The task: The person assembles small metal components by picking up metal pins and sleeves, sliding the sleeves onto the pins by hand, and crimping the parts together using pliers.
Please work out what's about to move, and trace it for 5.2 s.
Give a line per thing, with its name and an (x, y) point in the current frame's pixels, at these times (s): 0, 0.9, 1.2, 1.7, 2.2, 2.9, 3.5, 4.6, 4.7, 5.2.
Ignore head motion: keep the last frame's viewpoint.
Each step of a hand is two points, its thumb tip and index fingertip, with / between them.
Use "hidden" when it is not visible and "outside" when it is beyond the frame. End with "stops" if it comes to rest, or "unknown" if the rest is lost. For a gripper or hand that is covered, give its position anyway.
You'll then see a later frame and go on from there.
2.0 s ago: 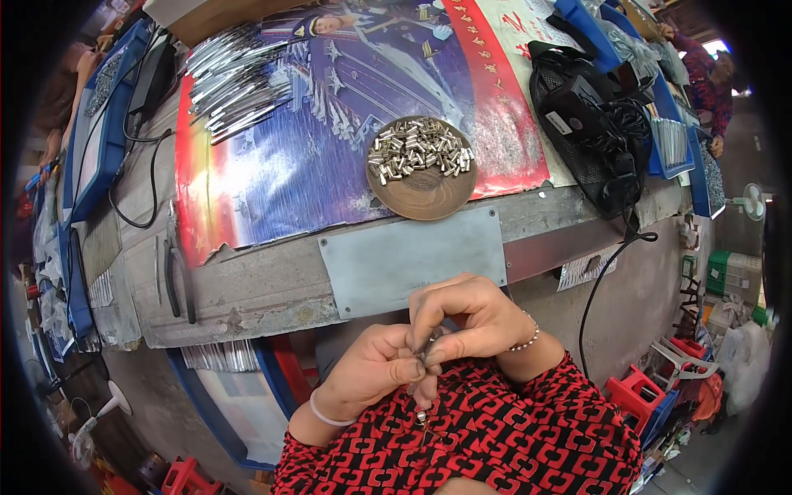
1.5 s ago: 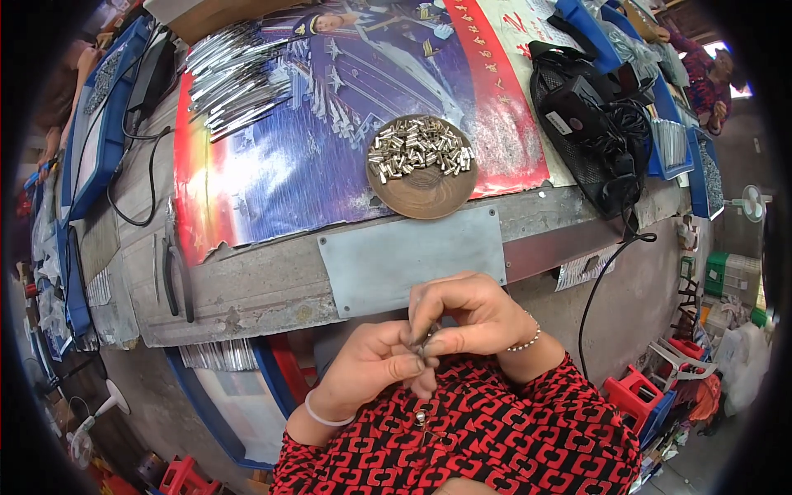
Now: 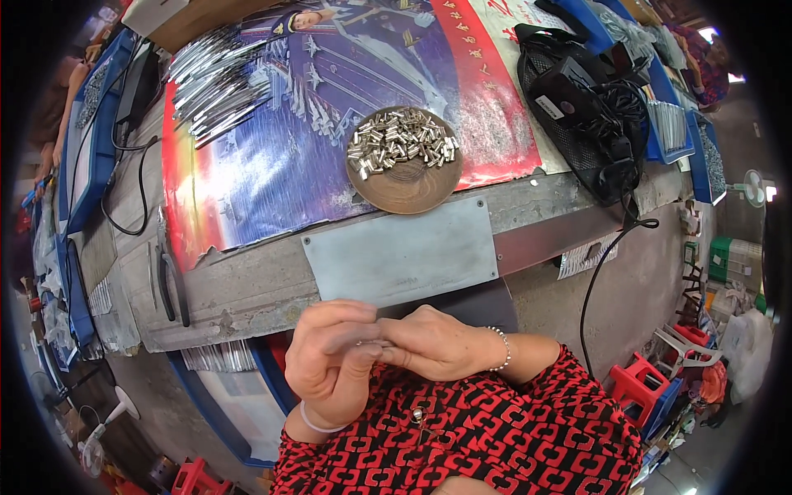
thin metal pin with sleeve: (369, 343) (367, 332) (367, 328) (367, 321) (416, 334) (416, 315) (415, 317) (401, 314) (394, 312) (390, 304)
left hand: (376, 342)/(366, 327) (356, 321)/(374, 327) (367, 324)/(377, 326) (374, 325)/(391, 325) (409, 349)/(426, 368) (407, 330)/(429, 348) (404, 334)/(423, 356) (392, 333)/(416, 344) (386, 331)/(412, 342) (381, 324)/(407, 337)
right hand: (381, 359)/(369, 346) (379, 366)/(388, 375) (374, 354)/(372, 349) (400, 337)/(404, 322) (416, 335)/(417, 329) (427, 289)/(418, 290) (441, 272)/(431, 274) (450, 168)/(449, 158) (444, 166)/(446, 158) (436, 171)/(444, 162)

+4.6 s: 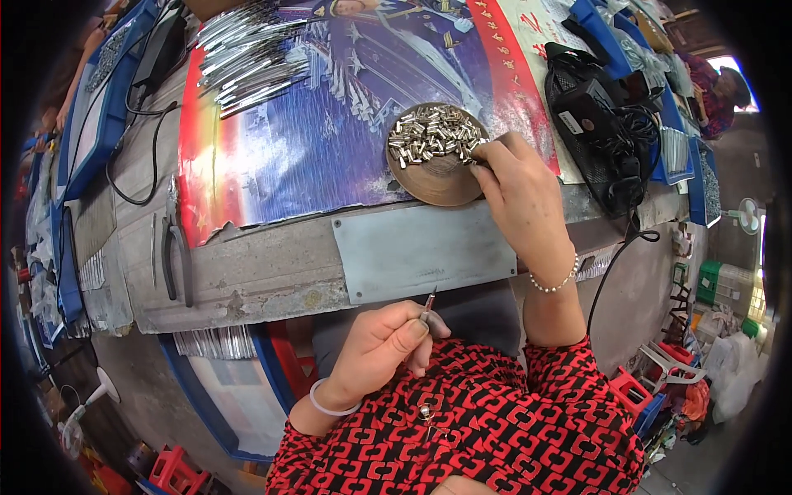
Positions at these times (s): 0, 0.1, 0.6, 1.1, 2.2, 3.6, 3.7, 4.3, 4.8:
black-handled pliers: (173, 243) (173, 243) (173, 243) (173, 243) (188, 238) (448, 298) (448, 301) (448, 314) (447, 314)
thin metal pin with sleeve: (429, 303) (423, 301) (419, 292) (392, 295) (155, 261) (399, 295) (398, 298) (417, 304) (418, 304)
left hand: (421, 321)/(441, 334) (415, 318)/(436, 332) (410, 312)/(433, 326) (379, 318)/(406, 326) (165, 273)/(182, 266) (385, 319)/(413, 316) (384, 321)/(413, 319) (407, 321)/(424, 324) (410, 318)/(417, 333)
right hand: (485, 168)/(485, 158) (478, 165)/(481, 158) (470, 169)/(478, 161) (421, 203)/(417, 189) (206, 247)/(204, 223) (464, 357)/(444, 348) (467, 362)/(446, 352) (461, 364)/(446, 358) (458, 367)/(441, 352)

